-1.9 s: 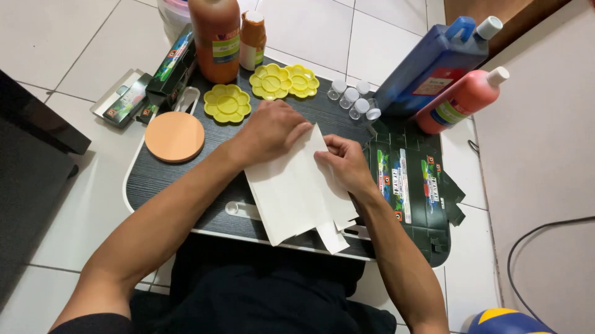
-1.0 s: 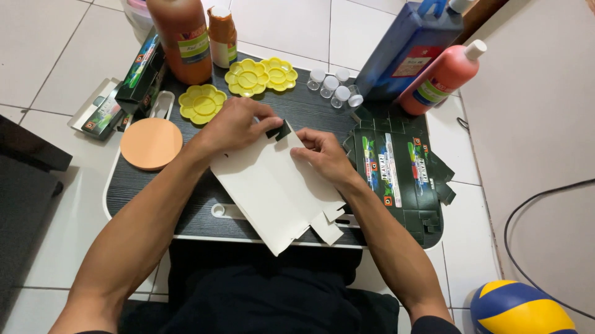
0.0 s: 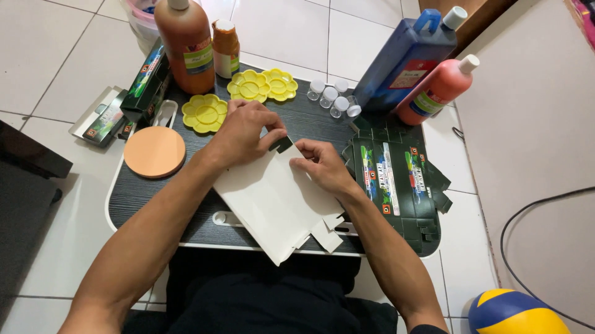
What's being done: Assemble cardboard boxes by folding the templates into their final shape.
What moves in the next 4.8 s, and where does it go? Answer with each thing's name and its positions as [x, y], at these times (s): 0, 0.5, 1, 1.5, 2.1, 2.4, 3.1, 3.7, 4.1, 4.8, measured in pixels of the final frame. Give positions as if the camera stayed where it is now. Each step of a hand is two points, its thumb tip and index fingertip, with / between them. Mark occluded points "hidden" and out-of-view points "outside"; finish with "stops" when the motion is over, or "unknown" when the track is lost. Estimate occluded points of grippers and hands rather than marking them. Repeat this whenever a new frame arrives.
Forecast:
white and dark green toothpaste box template: [277, 199] [280, 183] [285, 192] [281, 193] [279, 195] [278, 194] [279, 204] [286, 207] [288, 195] [284, 197]
left hand: [285, 132]/[282, 134] [273, 135]/[263, 84] [280, 149]/[281, 124] [292, 146]/[287, 139] [283, 146]/[282, 149] [284, 146]/[286, 145] [278, 130]/[280, 124] [275, 134]/[282, 130] [275, 119]/[281, 116] [284, 130]/[283, 127]
right hand: [290, 161]/[286, 157] [299, 153]/[297, 148] [307, 133]/[306, 139] [312, 130]/[309, 135] [302, 136]/[301, 144] [303, 135]/[302, 144] [289, 154]/[295, 146] [290, 154]/[291, 142] [288, 141]/[287, 135] [291, 142]/[292, 137]

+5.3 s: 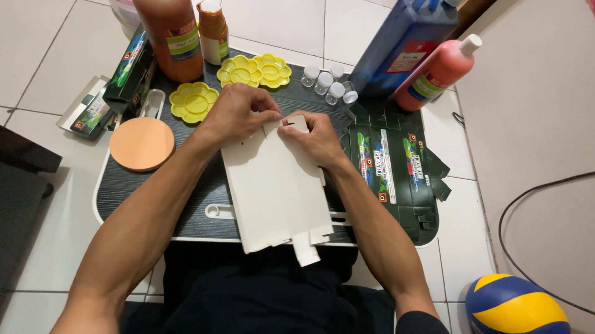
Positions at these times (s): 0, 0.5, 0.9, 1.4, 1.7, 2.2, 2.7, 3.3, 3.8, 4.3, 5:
white and dark green toothpaste box template: [277, 187] [278, 186] [280, 180] [284, 178] [282, 178] [283, 174] [282, 173] [283, 173] [281, 173] [285, 163] [287, 165]
left hand: [278, 115]/[280, 110] [280, 119]/[281, 107] [264, 137]/[267, 115] [276, 140]/[276, 127] [272, 139]/[275, 124] [271, 128]/[271, 127] [274, 130]/[273, 125] [275, 126]/[276, 120] [277, 127]/[276, 118] [262, 113]/[262, 98] [266, 122]/[265, 114]
right hand: [282, 130]/[281, 127] [283, 127]/[283, 124] [285, 120]/[288, 104] [296, 108]/[301, 116] [293, 107]/[297, 115] [289, 113]/[298, 118] [291, 114]/[297, 118] [292, 113]/[300, 118] [292, 114]/[300, 118] [299, 105]/[307, 112] [300, 107]/[307, 113]

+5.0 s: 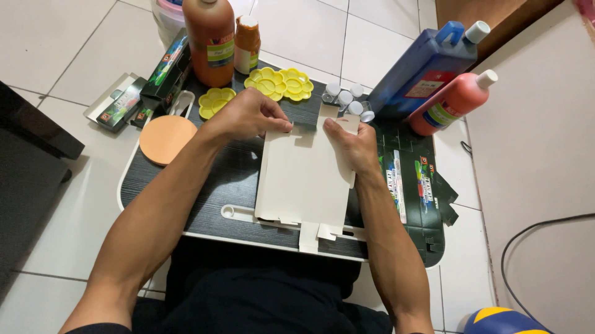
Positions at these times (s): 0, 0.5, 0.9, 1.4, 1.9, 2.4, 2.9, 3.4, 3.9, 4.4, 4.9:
white and dark green toothpaste box template: [305, 174] [303, 174] [304, 170] [298, 173] [294, 167] [304, 156] [313, 149] [310, 150] [318, 144] [322, 149] [311, 158]
left hand: [290, 131]/[289, 124] [292, 126]/[291, 118] [292, 130]/[299, 112] [298, 134]/[295, 76] [297, 118]/[295, 101] [302, 123]/[298, 113] [309, 114]/[299, 117] [295, 103]/[284, 81] [312, 115]/[297, 98] [326, 132]/[308, 101] [310, 110]/[306, 119]
right hand: [322, 120]/[328, 126] [323, 119]/[331, 126] [327, 118]/[333, 125] [325, 121]/[327, 126] [321, 126]/[327, 121] [328, 122]/[342, 103] [338, 113]/[342, 113] [346, 117]/[343, 108] [339, 122]/[339, 118] [349, 117]/[343, 114] [327, 121]/[330, 116]

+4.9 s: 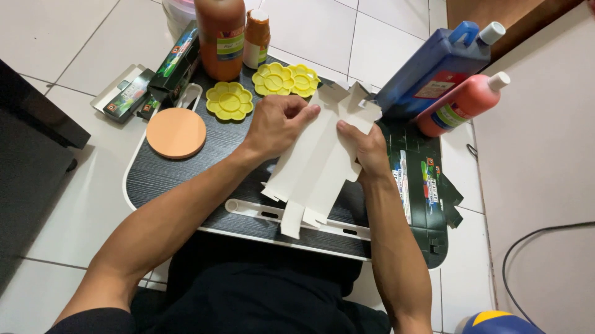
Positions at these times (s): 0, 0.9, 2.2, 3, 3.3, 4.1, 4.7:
white and dark green toothpaste box template: [318, 155] [332, 138] [334, 132] [323, 143] [323, 140] [329, 149] [324, 144]
left hand: [319, 107]/[315, 116] [314, 129]/[295, 145] [308, 132]/[283, 139] [318, 127]/[302, 101] [322, 127]/[310, 88] [335, 140]/[322, 106] [331, 127]/[326, 106]
right hand: [336, 118]/[339, 113] [350, 107]/[353, 106] [355, 108]/[359, 105] [339, 113]/[344, 113] [342, 112]/[345, 112] [343, 112]/[343, 109] [352, 112]/[346, 112]

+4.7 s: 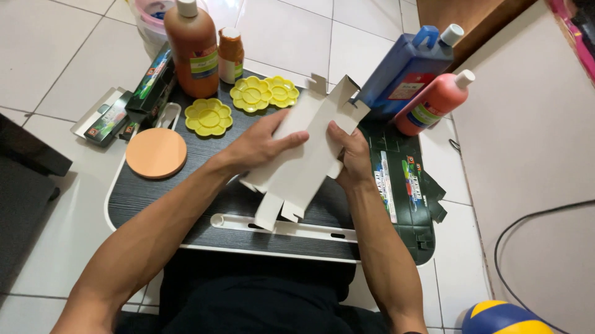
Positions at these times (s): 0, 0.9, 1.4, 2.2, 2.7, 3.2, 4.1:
white and dark green toothpaste box template: [304, 151] [304, 159] [304, 157] [303, 155] [314, 148] [320, 143] [307, 162]
left hand: [309, 134]/[304, 115] [314, 150]/[301, 118] [303, 133]/[296, 154] [304, 129]/[280, 153] [310, 150]/[282, 163] [310, 167]/[286, 175] [308, 141]/[300, 120]
right hand: [328, 118]/[323, 119] [317, 122]/[319, 121] [321, 117]/[320, 117] [324, 115]/[326, 125] [340, 114]/[338, 123] [349, 114]/[347, 127] [327, 120]/[324, 129]

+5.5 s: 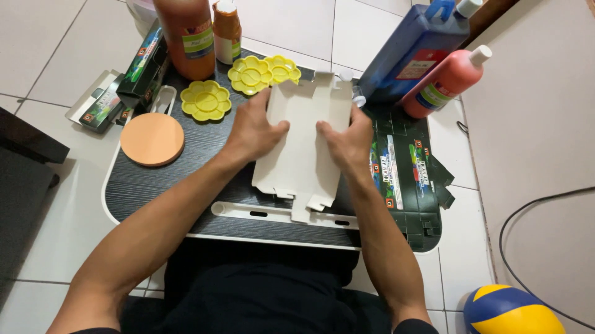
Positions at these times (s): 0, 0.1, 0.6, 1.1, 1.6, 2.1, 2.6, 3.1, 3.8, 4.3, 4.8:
white and dark green toothpaste box template: [303, 142] [299, 148] [293, 167] [294, 162] [300, 163] [305, 166] [323, 166] [324, 167] [331, 167] [336, 158] [335, 156]
left hand: [286, 124]/[278, 98] [282, 127]/[281, 94] [299, 112]/[298, 95] [296, 100]/[296, 79] [290, 103]/[306, 92] [303, 107]/[308, 98] [306, 113]/[307, 99] [305, 111]/[298, 78] [304, 109]/[307, 94] [306, 109]/[309, 100] [303, 123]/[305, 103]
right hand: [317, 123]/[330, 111] [321, 128]/[326, 106] [317, 119]/[313, 109] [322, 109]/[323, 95] [326, 107]/[324, 97] [319, 107]/[317, 96] [317, 116]/[316, 101] [313, 119]/[310, 105] [319, 115]/[315, 107] [337, 107]/[323, 112] [332, 131]/[330, 114]

